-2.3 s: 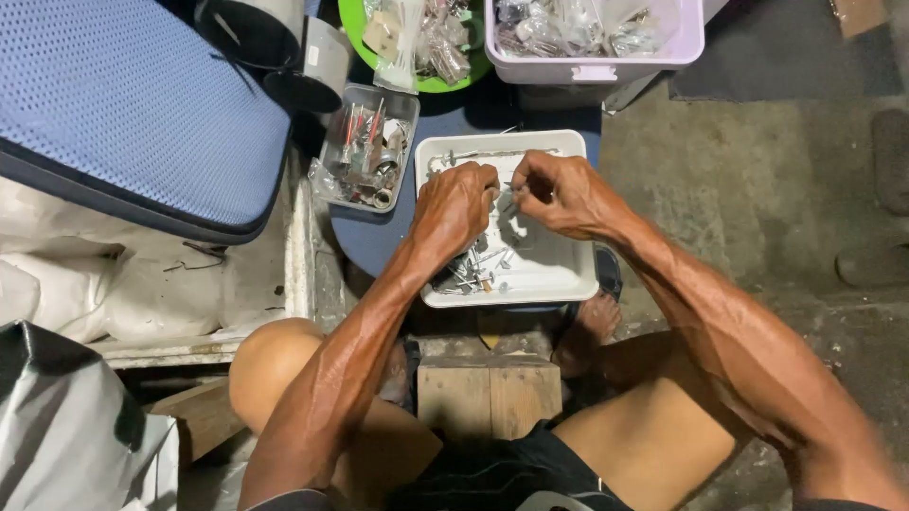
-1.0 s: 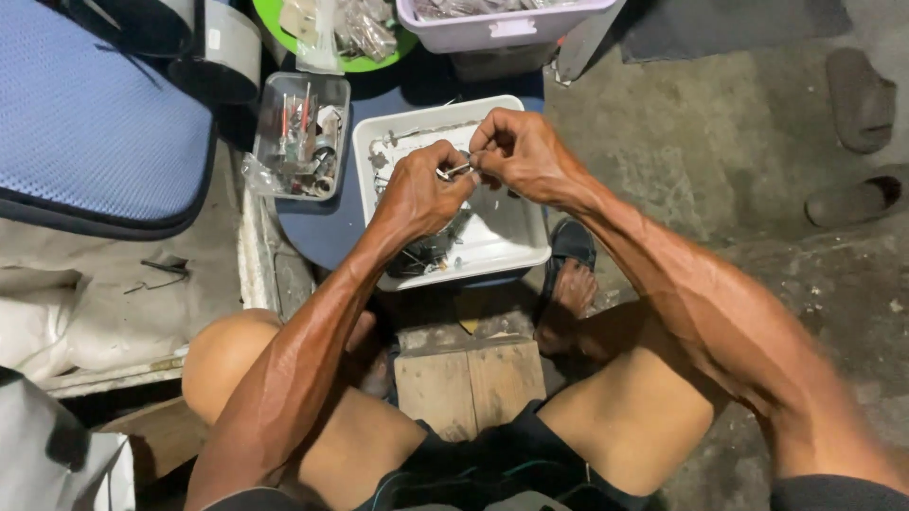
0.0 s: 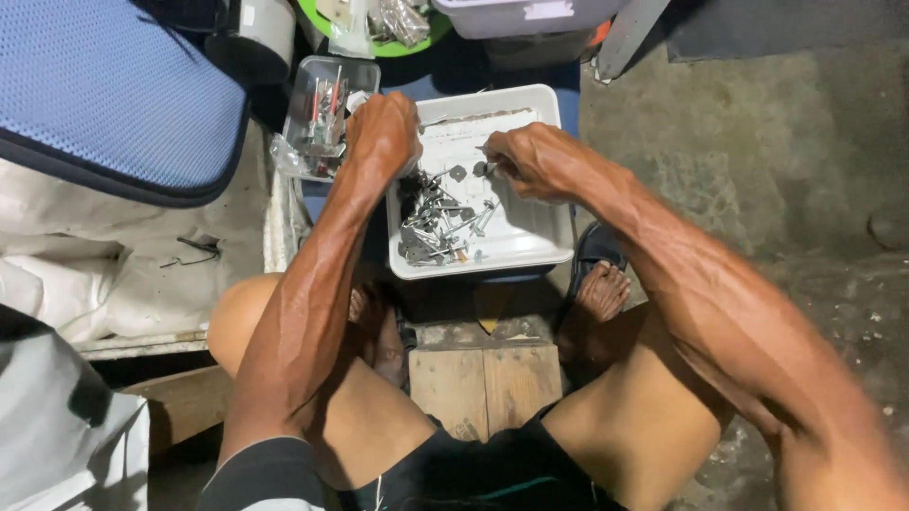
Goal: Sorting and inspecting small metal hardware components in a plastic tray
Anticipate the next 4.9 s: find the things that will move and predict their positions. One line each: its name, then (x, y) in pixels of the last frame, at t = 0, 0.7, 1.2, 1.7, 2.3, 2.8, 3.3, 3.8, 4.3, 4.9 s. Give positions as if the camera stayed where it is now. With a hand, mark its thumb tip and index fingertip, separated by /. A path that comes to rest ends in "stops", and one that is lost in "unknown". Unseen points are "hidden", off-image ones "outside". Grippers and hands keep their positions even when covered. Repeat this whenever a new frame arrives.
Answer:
silver roofing nail: hidden (501, 160) (469, 126) (456, 125) (474, 160) hidden hidden hidden hidden hidden
silver roofing nail: hidden hidden hidden hidden hidden hidden hidden (457, 155) (473, 166) (458, 172)
left hand: (384, 130)/(404, 146) (422, 115)/(433, 108) (469, 132)/(469, 121) (460, 121)/(450, 122) (448, 183)/(435, 174) (409, 172)/(435, 190) (422, 166)/(432, 167) (464, 138)/(467, 145) (471, 157)/(464, 167) (454, 167)/(451, 168)
right hand: (510, 169)/(501, 171) (513, 148)/(511, 136) (486, 134)/(467, 125) (454, 124)/(462, 128) (492, 161)/(494, 167) (489, 185)/(480, 181) (492, 182)/(491, 182) (467, 147)/(470, 140) (470, 185)/(470, 164) (452, 176)/(465, 171)

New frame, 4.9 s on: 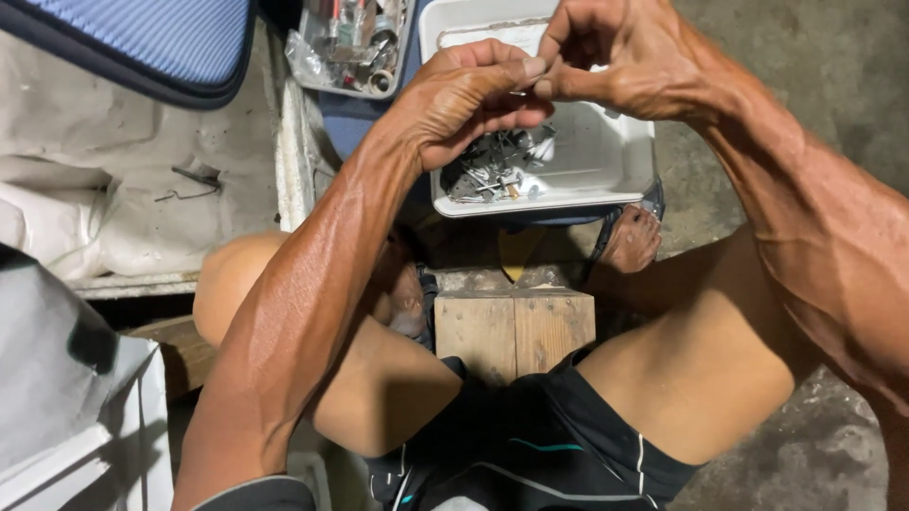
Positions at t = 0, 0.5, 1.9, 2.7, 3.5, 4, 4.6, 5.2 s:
bunch of silver nails: hidden hidden hidden (551, 85) (544, 59) (554, 51) (569, 49) (565, 55)
left hand: (540, 68)/(531, 73) (544, 52)/(536, 66) (450, 109)/(462, 131) (448, 107)/(468, 111) (534, 68)/(533, 69) (530, 67)/(545, 69) (574, 69)/(576, 34) (468, 52)/(474, 47)
right hand: (531, 83)/(549, 76) (547, 71)/(549, 61) (504, 128)/(507, 113) (558, 95)/(549, 81) (554, 70)/(550, 60) (579, 41)/(566, 25) (590, 49)/(582, 44) (591, 73)/(583, 52)

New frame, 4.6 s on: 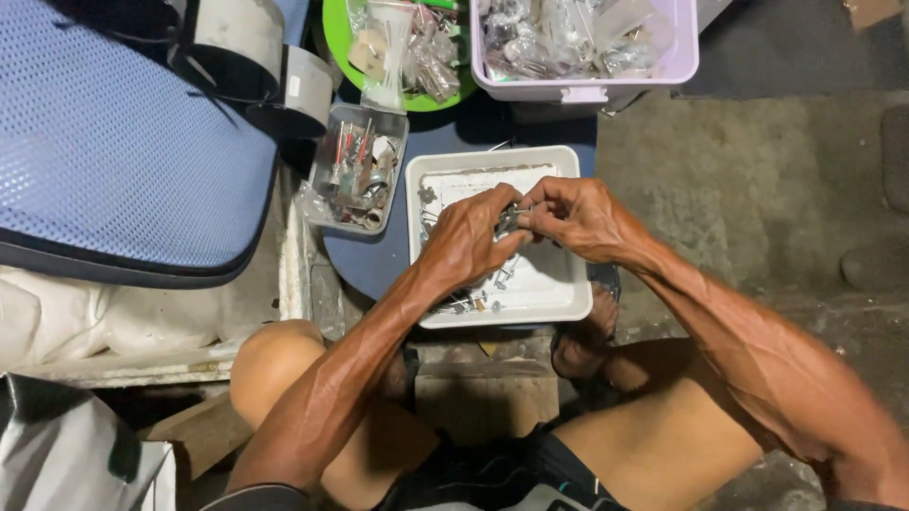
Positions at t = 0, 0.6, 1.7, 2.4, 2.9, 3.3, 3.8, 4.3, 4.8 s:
small dark metal ring: hidden (471, 260) (471, 179) (473, 218) hidden hidden hidden hidden hidden
left hand: (517, 234)/(519, 208) (440, 209)/(445, 203) (473, 197)/(473, 205) (482, 238)/(477, 218) (454, 226)/(449, 205) (463, 197)/(456, 194) (494, 237)/(488, 234) (456, 255)/(448, 241) (439, 280)/(450, 285)
right hand: (528, 222)/(523, 217) (534, 227)/(527, 210) (478, 175)/(481, 166) (486, 225)/(487, 226) (497, 262)/(480, 246) (481, 280)/(486, 281) (511, 235)/(511, 229) (523, 224)/(519, 216) (504, 240)/(495, 220)

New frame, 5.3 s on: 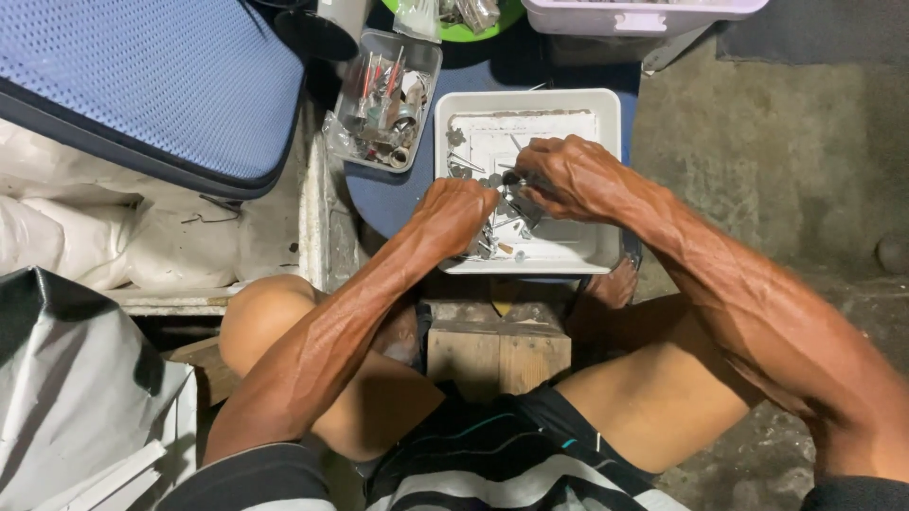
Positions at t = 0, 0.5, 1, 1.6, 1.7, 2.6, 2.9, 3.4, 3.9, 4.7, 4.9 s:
silver roofing nail: hidden (505, 157) (520, 168) (533, 140) (530, 138) (527, 152) (563, 141) hidden hidden hidden hidden
silver roofing nail: hidden hidden hidden (487, 150) (484, 143) (508, 149) hidden hidden hidden hidden hidden
left hand: (460, 217)/(475, 227) (493, 176)/(504, 169) (515, 154)/(516, 156) (510, 151)/(508, 161) (505, 143)/(503, 153) (523, 158)/(505, 160) (491, 167)/(489, 168) (508, 177)/(512, 176) (509, 182)/(502, 178) (520, 159)/(522, 157) (528, 159)/(529, 157)
right hand: (529, 193)/(522, 174) (521, 163)/(505, 161) (524, 161)/(527, 148) (539, 123)/(542, 128) (540, 121)/(544, 126) (527, 146)/(529, 145) (564, 138)/(560, 145) (570, 168)/(558, 153) (584, 165)/(590, 162) (555, 180)/(557, 183) (551, 174)/(548, 176)

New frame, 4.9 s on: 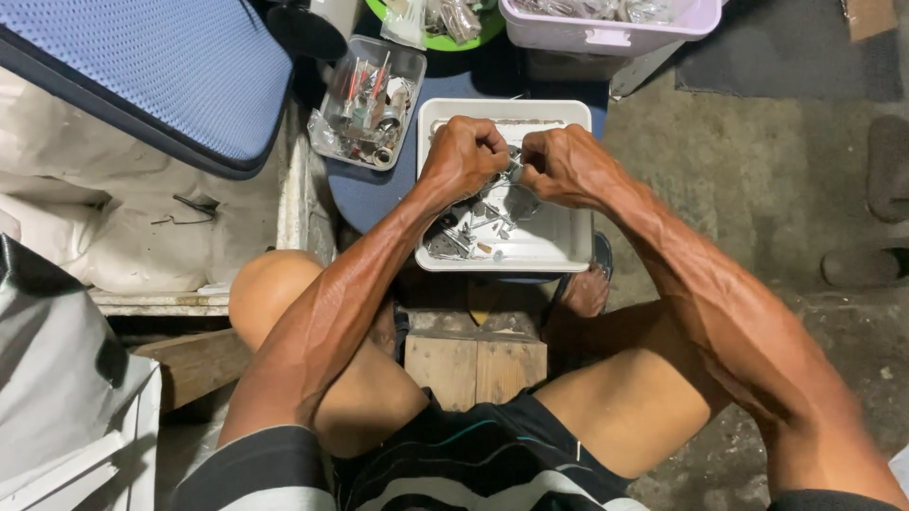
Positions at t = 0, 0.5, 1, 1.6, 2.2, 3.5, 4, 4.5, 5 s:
silver roofing nail: (517, 160) (509, 143) hidden hidden hidden hidden hidden hidden hidden
silver roofing nail: hidden hidden hidden hidden (500, 162) (493, 189) hidden hidden hidden
left hand: (508, 159)/(509, 156) (503, 145)/(503, 144) (479, 164)/(482, 170) (488, 173)/(488, 171) (511, 167)/(512, 167) (478, 184)/(466, 194) (529, 197)/(521, 176) (539, 206)/(530, 213) (521, 210)/(517, 226)
right hand: (530, 173)/(527, 176) (514, 160)/(509, 146) (553, 198)/(525, 185) (554, 171)/(551, 175) (536, 186)/(535, 191) (501, 198)/(487, 179) (581, 246)/(575, 232) (564, 253)/(561, 208) (534, 203)/(533, 196)

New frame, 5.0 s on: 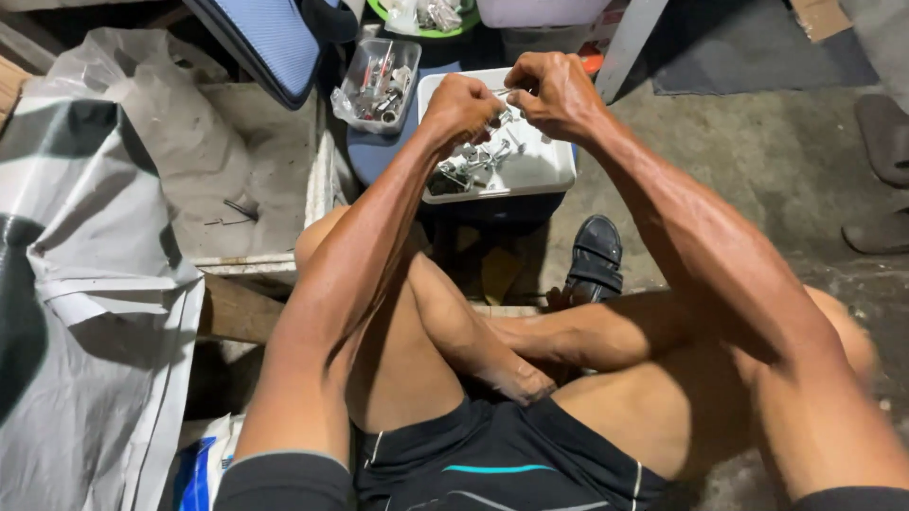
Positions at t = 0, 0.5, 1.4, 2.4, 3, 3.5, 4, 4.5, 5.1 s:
silver roofing nail: (504, 92) (541, 102) (515, 115) (490, 97) hidden hidden hidden hidden hidden
silver roofing nail: hidden hidden hidden hidden hidden hidden (504, 108) (501, 114) (484, 114)
left hand: (503, 105)/(500, 116) (487, 144)/(495, 158) (485, 152)/(486, 153) (473, 95)/(479, 90) (446, 12)/(455, 18) (435, 45)/(442, 57) (471, 143)/(475, 147) (466, 145)/(472, 144) (469, 105)/(470, 110)
right hand: (511, 93)/(510, 89) (554, 111)/(547, 100) (525, 118)/(516, 108) (497, 112)/(494, 97) (501, 71)/(500, 58) (505, 113)/(503, 104) (508, 110)/(509, 108) (506, 121)/(504, 107) (490, 119)/(485, 112)

